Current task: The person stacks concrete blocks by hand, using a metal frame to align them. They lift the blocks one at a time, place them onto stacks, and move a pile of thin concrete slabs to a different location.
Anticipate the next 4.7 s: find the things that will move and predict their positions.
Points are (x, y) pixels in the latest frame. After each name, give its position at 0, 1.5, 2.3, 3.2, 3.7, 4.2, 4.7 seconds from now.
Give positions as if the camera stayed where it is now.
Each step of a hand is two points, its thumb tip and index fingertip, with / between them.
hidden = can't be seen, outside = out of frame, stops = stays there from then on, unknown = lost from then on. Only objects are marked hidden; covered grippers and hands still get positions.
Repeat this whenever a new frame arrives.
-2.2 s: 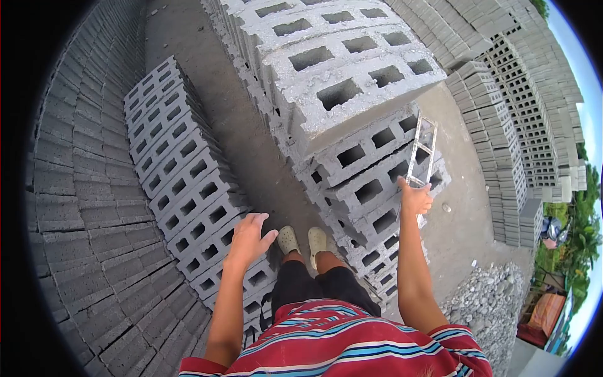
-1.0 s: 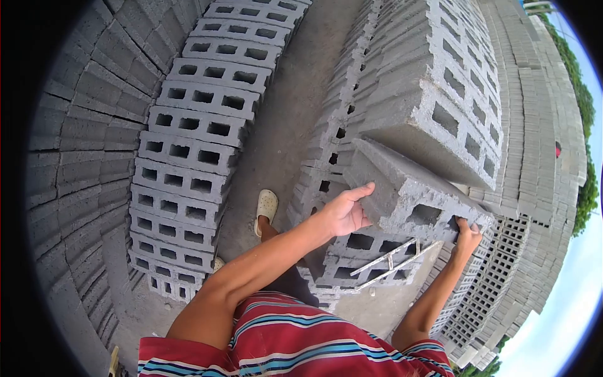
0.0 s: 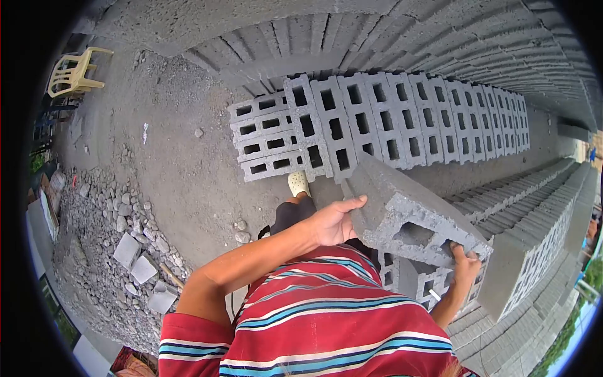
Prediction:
hollow concrete block: (415, 221) (280, 144) (287, 135) (285, 134) (282, 136) (270, 137) (270, 138)
left hand: (364, 199)/(379, 202) (277, 191)/(280, 184) (270, 173)/(283, 174) (274, 171)/(290, 175) (265, 151)/(273, 156) (271, 148)/(280, 150) (272, 149)/(280, 151)
right hand: (457, 245)/(458, 245) (260, 135)/(264, 127) (272, 125)/(275, 117) (270, 119)/(270, 108) (309, 188)/(301, 194) unknown

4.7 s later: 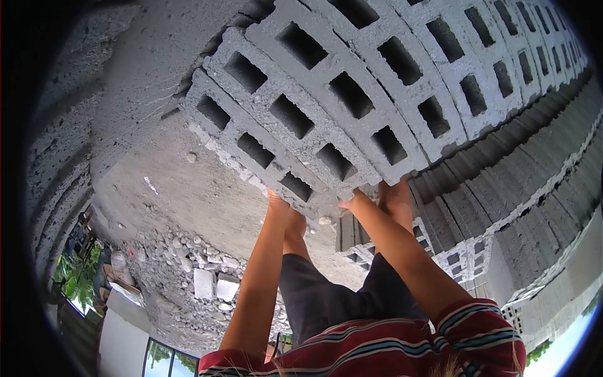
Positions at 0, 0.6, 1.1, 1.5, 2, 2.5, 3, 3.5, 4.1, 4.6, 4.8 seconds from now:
hollow concrete block: (254, 150) (276, 103) (276, 103) (276, 103) (276, 103) (276, 103) (276, 103) hidden hidden hidden hidden
ladder-shaped metal frame: hidden hidden (571, 248) (571, 248) (572, 250) (568, 252) (586, 280) hidden hidden hidden hidden
left hand: (267, 164)/(281, 155) (236, 234)/(249, 224) (132, 275)/(153, 240) (243, 288)/(234, 272) (336, 340)/(307, 311) (504, 309)/(503, 287) unknown

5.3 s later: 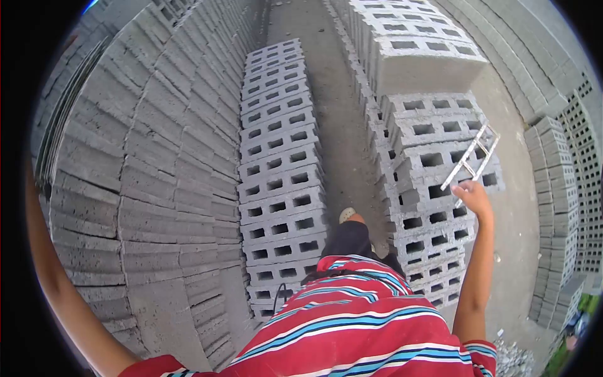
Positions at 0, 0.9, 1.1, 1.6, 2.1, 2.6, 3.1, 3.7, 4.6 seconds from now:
right hand: (456, 188)/(462, 191) outside outside unknown

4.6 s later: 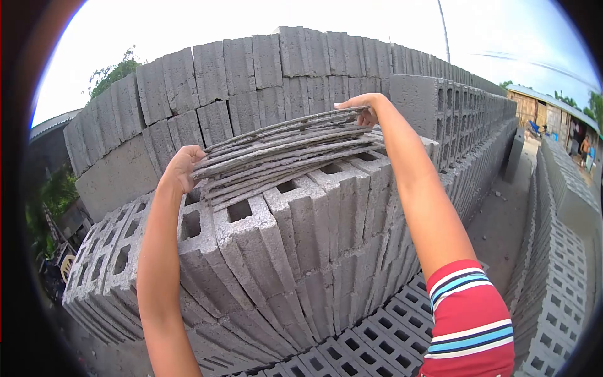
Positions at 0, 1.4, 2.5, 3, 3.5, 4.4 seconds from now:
left hand: (200, 149)/(205, 154) (243, 149)/(230, 140) (241, 150)/(228, 143) (242, 141)/(218, 121) (248, 138)/(224, 126) (234, 184)/(232, 162)
right hand: (337, 103)/(351, 117) (339, 129)/(334, 129) (324, 116)/(327, 112) (321, 113)/(316, 107) (334, 116)/(337, 108) (361, 148)/(340, 136)

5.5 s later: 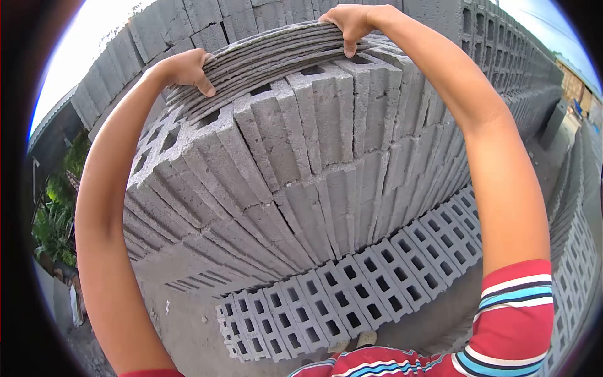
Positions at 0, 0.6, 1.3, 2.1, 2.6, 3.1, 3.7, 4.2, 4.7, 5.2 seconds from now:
pile of thin cement-coated frames: (269, 61) (287, 54) (279, 56) (281, 57) (277, 55) (270, 57) (273, 62) (273, 62) (273, 62) (274, 54)
left hand: (206, 96)/(212, 75) (214, 99)/(216, 78) (218, 93)/(220, 74) (217, 93)/(224, 76) (218, 93)/(224, 75) (222, 89)/(224, 72) (312, 260)/(337, 261) (324, 310)/(318, 286) (132, 88)/(146, 109) (176, 69)/(186, 98)
right hand: (355, 56)/(329, 40) (365, 50)/(372, 21) (357, 47)/(356, 32) (361, 4)/(359, 22) (362, 1)/(367, 19) outside/(328, 8) (291, 288)/(302, 268) (340, 274)/(319, 277) (426, 24)/(397, 40) outside/(369, 16)

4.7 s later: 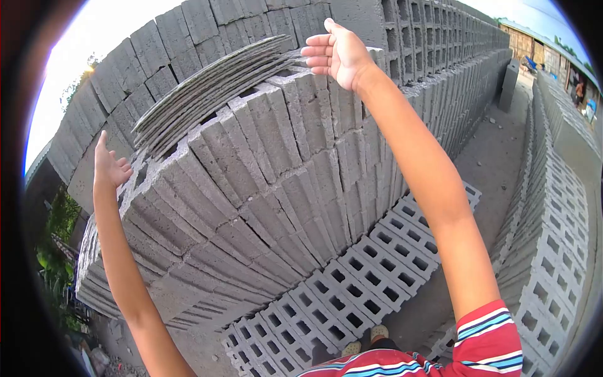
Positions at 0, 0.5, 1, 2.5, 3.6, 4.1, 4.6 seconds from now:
pile of thin cement-coated frames: (212, 90) (214, 85) (204, 96) (201, 105) (193, 193) (271, 346) outside
left hand: (103, 135)/(116, 153) (137, 113)/(149, 139) (141, 111)/(150, 139) (130, 120)/(141, 147) (101, 230)/(127, 227) (218, 366)/(237, 359) outside
right hand: (327, 24)/(308, 46) (276, 20)/(290, 32) (271, 27)/(295, 50) (297, 16)/(303, 71) (336, 84)/(317, 104) (299, 313)/(307, 293) (247, 376)/(260, 357)

